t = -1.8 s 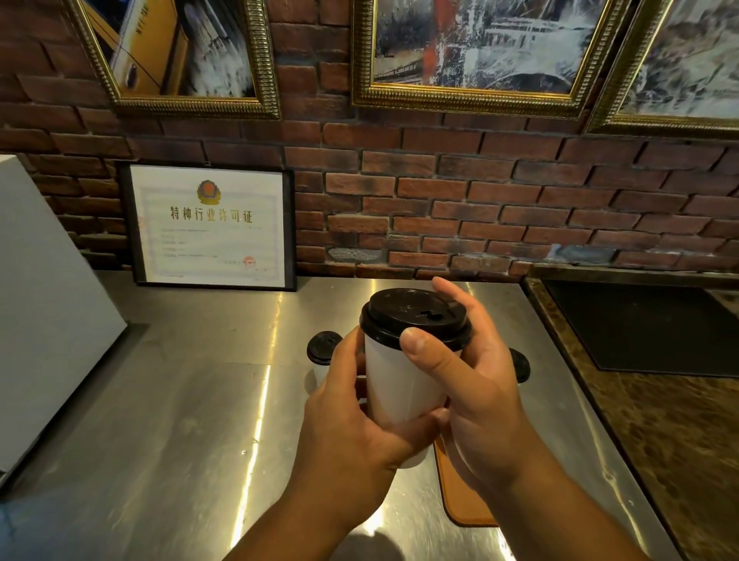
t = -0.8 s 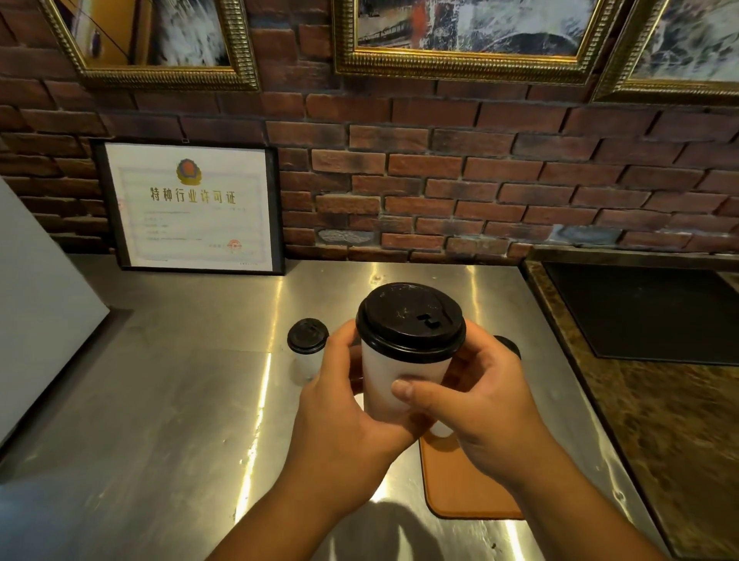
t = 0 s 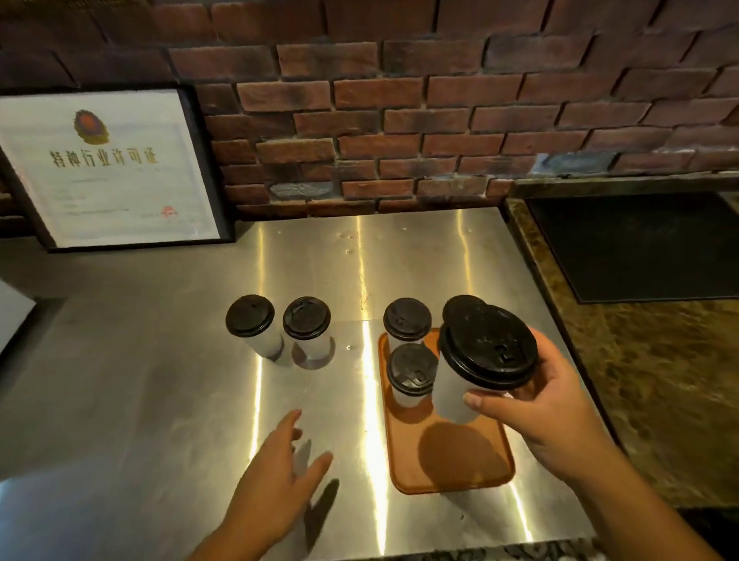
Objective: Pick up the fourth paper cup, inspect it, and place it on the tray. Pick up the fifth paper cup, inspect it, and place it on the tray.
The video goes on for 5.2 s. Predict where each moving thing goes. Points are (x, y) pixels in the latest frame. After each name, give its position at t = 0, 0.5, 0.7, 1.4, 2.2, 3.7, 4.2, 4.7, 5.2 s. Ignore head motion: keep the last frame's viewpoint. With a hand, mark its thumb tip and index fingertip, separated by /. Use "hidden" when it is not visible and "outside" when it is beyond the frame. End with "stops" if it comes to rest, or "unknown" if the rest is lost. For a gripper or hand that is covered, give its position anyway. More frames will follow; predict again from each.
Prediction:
white paper cup with black lid: (309, 329) (309, 329) (309, 329) (309, 329) (309, 329) (276, 334) (183, 362) (32, 414) outside
left hand: (334, 444)/(304, 403) (349, 495)/(292, 416) (349, 496)/(293, 416) (346, 487)/(295, 416) (270, 458)/(219, 397) (264, 454)/(222, 401) (181, 450)/(160, 364) outside outside
right hand: (463, 411)/(484, 329) (470, 398)/(486, 347) (462, 399)/(474, 351) (475, 407)/(492, 382) (306, 361)/(340, 327) (259, 353)/(282, 310) (157, 394)/(187, 310) outside/(33, 323) outside

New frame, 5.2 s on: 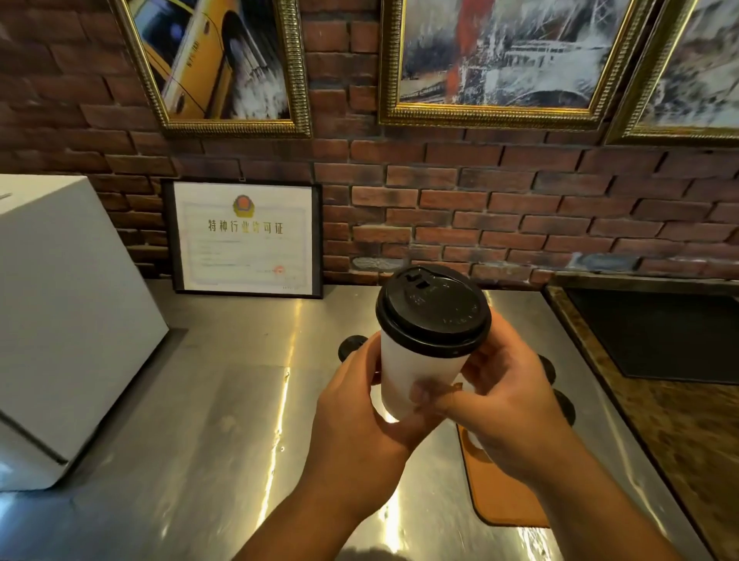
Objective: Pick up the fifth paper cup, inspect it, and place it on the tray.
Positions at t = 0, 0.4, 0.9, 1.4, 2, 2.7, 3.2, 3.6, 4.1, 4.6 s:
left hand: (455, 408)/(409, 333) (448, 406)/(406, 327) (453, 393)/(401, 313) (455, 400)/(404, 317) (451, 401)/(401, 317) (458, 416)/(404, 318) (458, 422)/(402, 326) (462, 418)/(408, 324) (472, 415)/(397, 313) (475, 416)/(391, 306)
right hand: (408, 401)/(431, 307) (398, 402)/(432, 303) (398, 390)/(432, 298) (400, 385)/(435, 296) (396, 393)/(426, 302) (404, 391)/(431, 302) (408, 372)/(434, 298) stops

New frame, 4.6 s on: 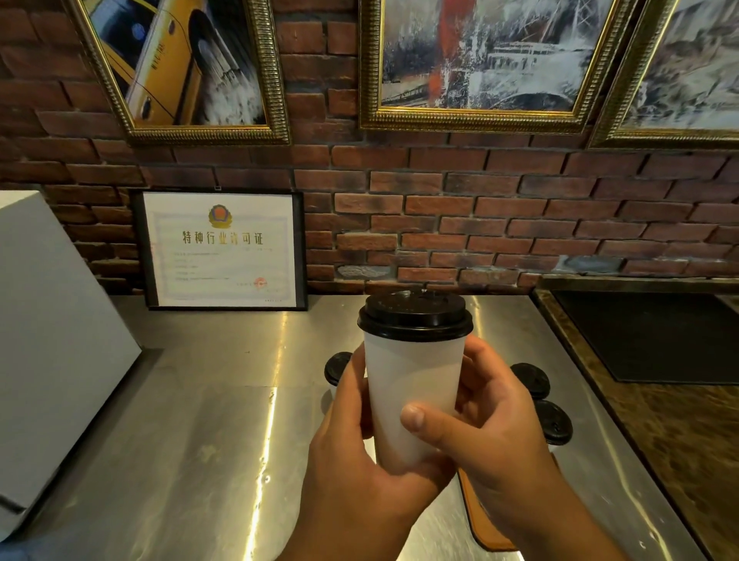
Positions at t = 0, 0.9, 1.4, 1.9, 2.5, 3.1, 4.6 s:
white paper cup with black lid: (413, 377) (412, 378) (417, 382) stops
left hand: (479, 475)/(378, 345) (478, 475)/(381, 349) (483, 486)/(385, 349) (493, 494)/(383, 348) (495, 488)/(398, 360) (492, 485)/(396, 358) (425, 469)/(388, 374)
right hand: (398, 426)/(430, 332) (405, 427)/(423, 338) (411, 432)/(430, 339) (419, 430)/(441, 336) (422, 434)/(434, 343) (419, 437)/(441, 339) (399, 462)/(428, 345)

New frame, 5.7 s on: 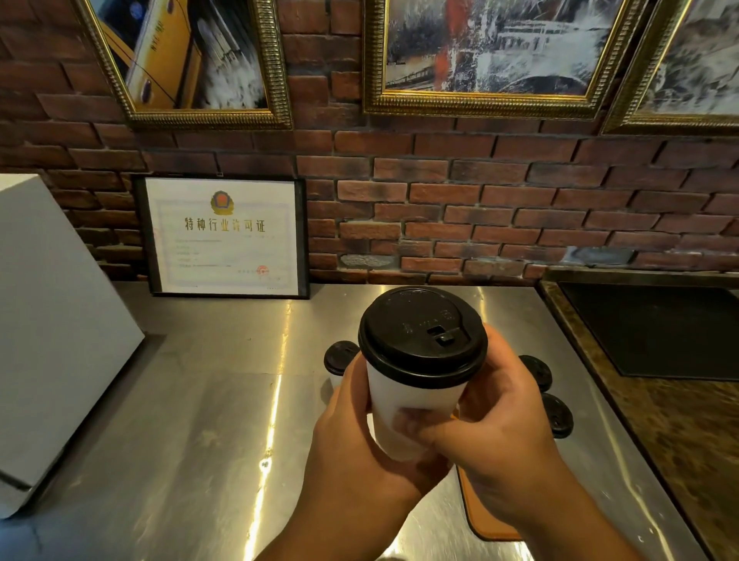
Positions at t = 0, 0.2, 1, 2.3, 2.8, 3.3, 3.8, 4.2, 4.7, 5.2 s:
left hand: (452, 458)/(405, 351) (442, 422)/(400, 350) (475, 457)/(398, 343) (482, 453)/(402, 333) (480, 457)/(402, 337) (486, 467)/(395, 339) (486, 469)/(402, 343) (488, 469)/(402, 341) (477, 458)/(394, 336) (474, 455)/(383, 339)
right hand: (396, 437)/(428, 323) (392, 433)/(428, 323) (407, 414)/(429, 318) (410, 387)/(427, 315) (407, 396)/(428, 319) (400, 409)/(430, 322) (408, 407)/(431, 322) (411, 408)/(437, 320) (413, 400)/(441, 312) (403, 421)/(435, 319)

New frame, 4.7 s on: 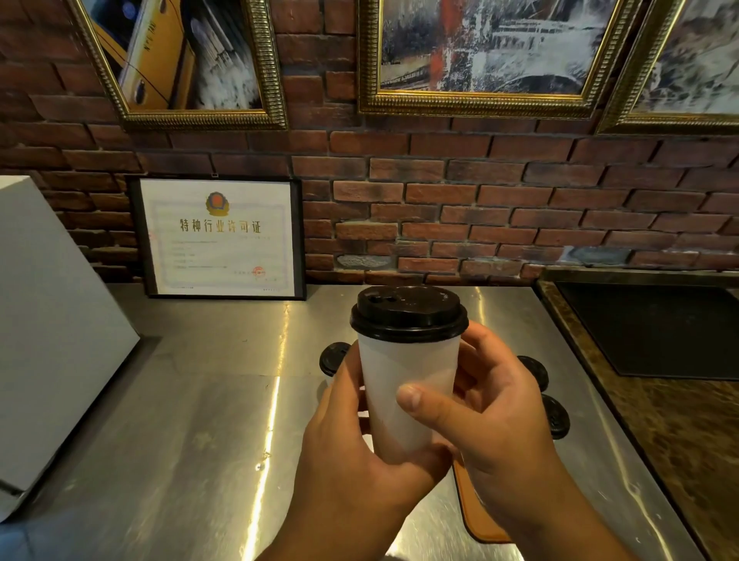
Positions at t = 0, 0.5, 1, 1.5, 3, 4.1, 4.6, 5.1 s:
white paper cup with black lid: (408, 370) (405, 371) (404, 372) (406, 374) (397, 392) (394, 412) (384, 413) (377, 410)
right hand: (401, 405)/(431, 315) (391, 426)/(424, 322) (387, 430)/(424, 319) (390, 431)/(421, 322) (394, 434)/(426, 334) (450, 344)/(395, 330) (460, 297)/(383, 317) (430, 288)/(355, 334)

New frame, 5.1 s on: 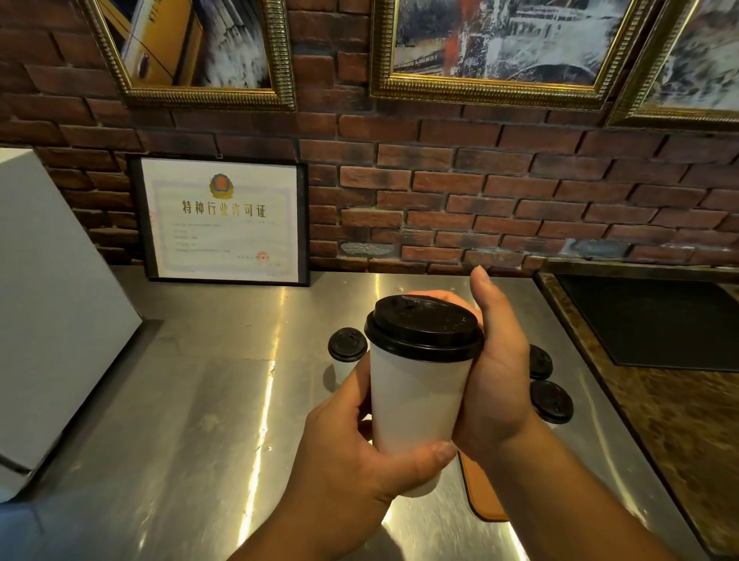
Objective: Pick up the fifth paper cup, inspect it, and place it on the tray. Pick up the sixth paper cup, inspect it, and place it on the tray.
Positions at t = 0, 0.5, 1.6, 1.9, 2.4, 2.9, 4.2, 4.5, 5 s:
white paper cup with black lid: (419, 386) (408, 381) (414, 393) (421, 396) (442, 382) (465, 408) (505, 468) (508, 468) (510, 477)
left hand: (464, 469)/(399, 348) (449, 457)/(387, 343) (462, 478)/(396, 358) (472, 483)/(400, 363) (477, 465)/(432, 366) (501, 465)/(466, 383) (397, 531)/(338, 451) (396, 532)/(340, 451) (356, 492)/(339, 447)
right hand: (473, 268)/(390, 314) (408, 331)/(404, 291) (446, 357)/(414, 316) (453, 377)/(419, 326) (437, 432)/(448, 350) (460, 454)/(468, 374) (503, 494)/(503, 441) (504, 488)/(506, 439) outside

